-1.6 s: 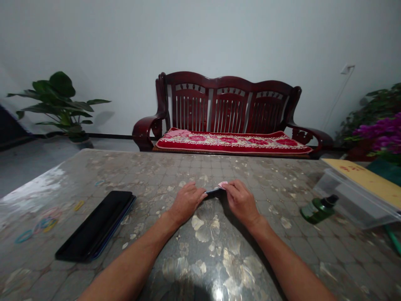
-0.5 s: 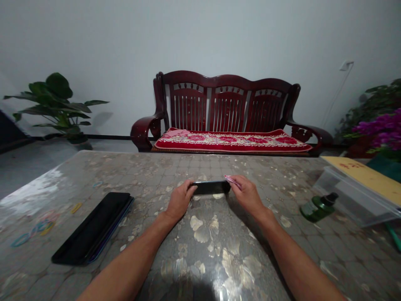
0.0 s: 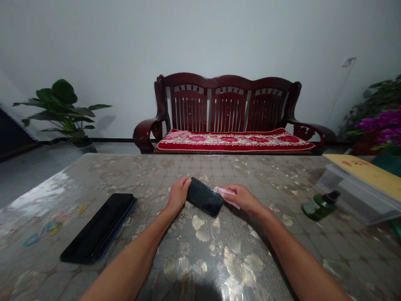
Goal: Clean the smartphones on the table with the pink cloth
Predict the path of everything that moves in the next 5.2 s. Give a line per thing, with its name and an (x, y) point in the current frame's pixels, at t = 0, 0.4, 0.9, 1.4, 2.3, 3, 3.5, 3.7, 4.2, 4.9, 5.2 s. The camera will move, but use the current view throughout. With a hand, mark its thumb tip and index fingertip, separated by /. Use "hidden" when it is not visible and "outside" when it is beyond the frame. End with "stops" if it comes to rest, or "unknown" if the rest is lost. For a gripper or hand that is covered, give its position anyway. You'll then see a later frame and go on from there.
black smartphone: (204, 196) (211, 205) (219, 207) (222, 208) (218, 214) stops
pink cloth: (228, 196) (231, 196) (232, 193) (233, 191) (223, 190) (210, 196) (210, 197) (212, 192) (212, 196) (211, 198) (222, 190)
left hand: (189, 180)/(193, 182) (199, 183)/(200, 187) (215, 185)/(215, 187) (219, 235)/(219, 190) (210, 243)/(224, 236) (216, 245)/(223, 236) (216, 246)/(223, 236) stops
right hand: (220, 196)/(222, 197) (223, 198)/(224, 200) (228, 188)/(226, 190) (229, 187)/(226, 187) (222, 190)/(217, 190) (216, 196)/(208, 198) (215, 196)/(208, 199) (215, 194)/(209, 196) (216, 197)/(208, 200) (218, 199)/(209, 200) (227, 192)/(219, 192)

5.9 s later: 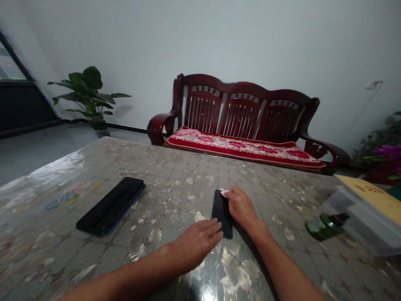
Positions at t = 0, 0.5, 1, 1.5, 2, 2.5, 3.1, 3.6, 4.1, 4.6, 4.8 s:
black smartphone: (221, 213) (221, 213) (221, 213) (223, 213) (221, 214) (216, 200) (214, 202) (210, 203) (212, 205) (215, 208) (215, 208)
pink cloth: (225, 193) (228, 201) (228, 206) (242, 196) (245, 192) (245, 189) (233, 190) (224, 198) (214, 204) (212, 202) (216, 198)
left hand: (212, 244)/(223, 237) (212, 243)/(223, 237) (210, 242)/(223, 237) (210, 218)/(223, 217) (210, 207)/(232, 202) (204, 208)/(201, 196) (203, 214)/(205, 196) (205, 212)/(206, 198) (213, 197)/(218, 198) (209, 196)/(211, 195) (208, 193)/(210, 191)
right hand: (231, 197)/(222, 196) (234, 204)/(223, 204) (232, 208)/(223, 210) (239, 193)/(239, 193) (243, 191)/(242, 188) (244, 188)/(241, 186) (231, 191)/(230, 191) (220, 199)/(218, 200) (213, 198)/(208, 198) (219, 193)/(217, 196) (227, 189)/(228, 192)

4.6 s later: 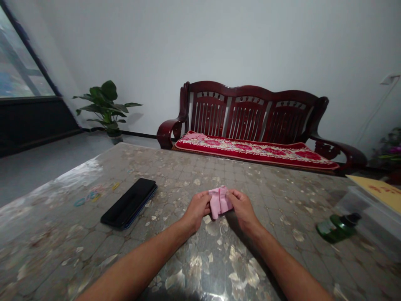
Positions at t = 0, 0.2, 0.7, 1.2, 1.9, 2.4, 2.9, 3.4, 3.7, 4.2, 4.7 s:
pink cloth: (219, 201) (223, 198) (230, 192) (235, 191) (229, 195) (226, 192) (228, 194) (228, 184) (222, 200) (223, 195) (226, 197)
left hand: (216, 195)/(218, 195) (215, 193)/(217, 191) (212, 195)/(214, 188) (216, 203)/(221, 198) (228, 201)/(229, 200) (215, 179)/(215, 185) (212, 173)/(211, 176) (209, 182)/(209, 183) (203, 205)/(204, 207) (203, 189)/(205, 191) (214, 200)/(217, 194)
right hand: (225, 193)/(224, 196) (233, 189)/(234, 192) (237, 184)/(237, 189) (239, 182)/(240, 184) (231, 186)/(227, 190) (239, 181)/(237, 187) (243, 183)/(242, 185) (244, 192)/(237, 187) (240, 211)/(231, 210) (239, 192)/(233, 184) (240, 193)/(237, 186)

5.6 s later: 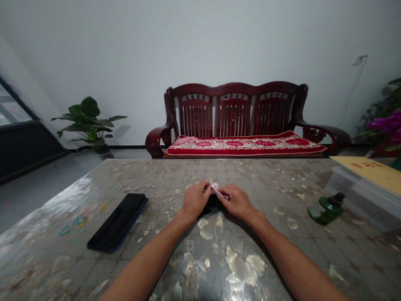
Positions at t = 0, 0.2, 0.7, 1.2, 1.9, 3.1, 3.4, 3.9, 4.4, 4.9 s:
pink cloth: (217, 191) (214, 193) (221, 195) (219, 195) (217, 195) (219, 192) (233, 186) (225, 190) (223, 213) (216, 209)
left hand: (209, 187)/(209, 189) (211, 184)/(211, 188) (213, 181)/(215, 187) (217, 193)/(215, 189) (206, 197)/(214, 197) (218, 197)/(212, 187) (201, 202)/(201, 190) (208, 201)/(207, 188) (227, 200)/(230, 197) (220, 199)/(222, 190)
right hand: (219, 198)/(215, 195) (221, 191)/(217, 195) (222, 189)/(222, 183) (221, 196)/(219, 186) (224, 187)/(219, 183) (219, 192)/(219, 193) (230, 187)/(227, 188) (226, 189)/(224, 191) (227, 202)/(226, 194) (352, 190)/(355, 180)

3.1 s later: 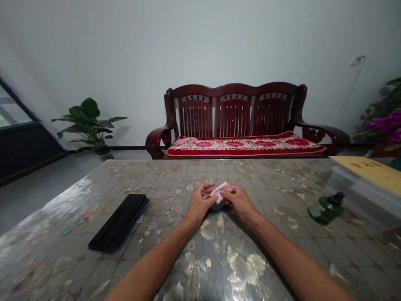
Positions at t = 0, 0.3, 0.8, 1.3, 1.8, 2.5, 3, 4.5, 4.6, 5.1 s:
pink cloth: (220, 192) (233, 186) (226, 190) (224, 213) (216, 209) (209, 203) stops
green spray bottle: (326, 208) (326, 208) (326, 208) (326, 208) (326, 208) (256, 216) (239, 218) (235, 222) (237, 219) (239, 212)
left hand: (219, 197)/(213, 187) (201, 202)/(201, 190) (208, 201)/(207, 188) (227, 199)/(230, 197) (221, 199)/(222, 190) (214, 197)/(215, 185) (212, 195)/(214, 187) (208, 189)/(211, 182) stops
right hand: (220, 192)/(220, 193) (231, 187)/(228, 188) (227, 189)/(225, 191) (228, 202)/(226, 194) (351, 190)/(354, 179) (261, 193)/(257, 193) (237, 219)/(234, 195) (235, 199)/(226, 208) (233, 195)/(226, 201) (235, 190)/(233, 190)

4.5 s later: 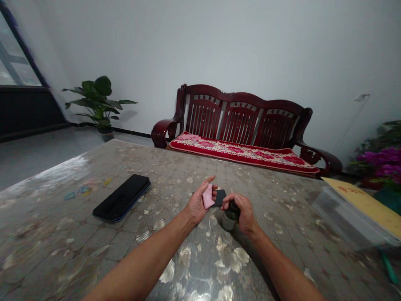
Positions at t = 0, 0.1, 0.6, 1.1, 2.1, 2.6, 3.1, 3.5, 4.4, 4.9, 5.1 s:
pink cloth: (208, 196) (208, 197) (209, 196) (210, 197) (211, 201) (211, 201) (211, 201) (208, 202) (212, 200) (218, 193) (232, 187)
green spray bottle: (231, 216) (232, 214) (235, 209) (234, 210) (238, 207) (240, 207) (241, 206) (254, 201) (299, 209) stops
left hand: (210, 183)/(213, 178) (209, 182)/(213, 178) (210, 182)/(213, 178) (210, 182)/(214, 179) (213, 186)/(215, 182) (212, 186)/(215, 183) (213, 186)/(215, 183) (212, 188)/(212, 181) (212, 184)/(216, 178) (216, 184)/(216, 175) (212, 204)/(210, 182)
right hand: (235, 195)/(224, 203) (233, 192)/(225, 196) (234, 189)/(233, 188) (235, 190)/(233, 190) (240, 189)/(239, 188) (242, 188)/(241, 187) (242, 189)/(241, 188) (263, 182)/(257, 184) (308, 191)/(304, 189) (218, 190)/(219, 192) (228, 185)/(229, 189)

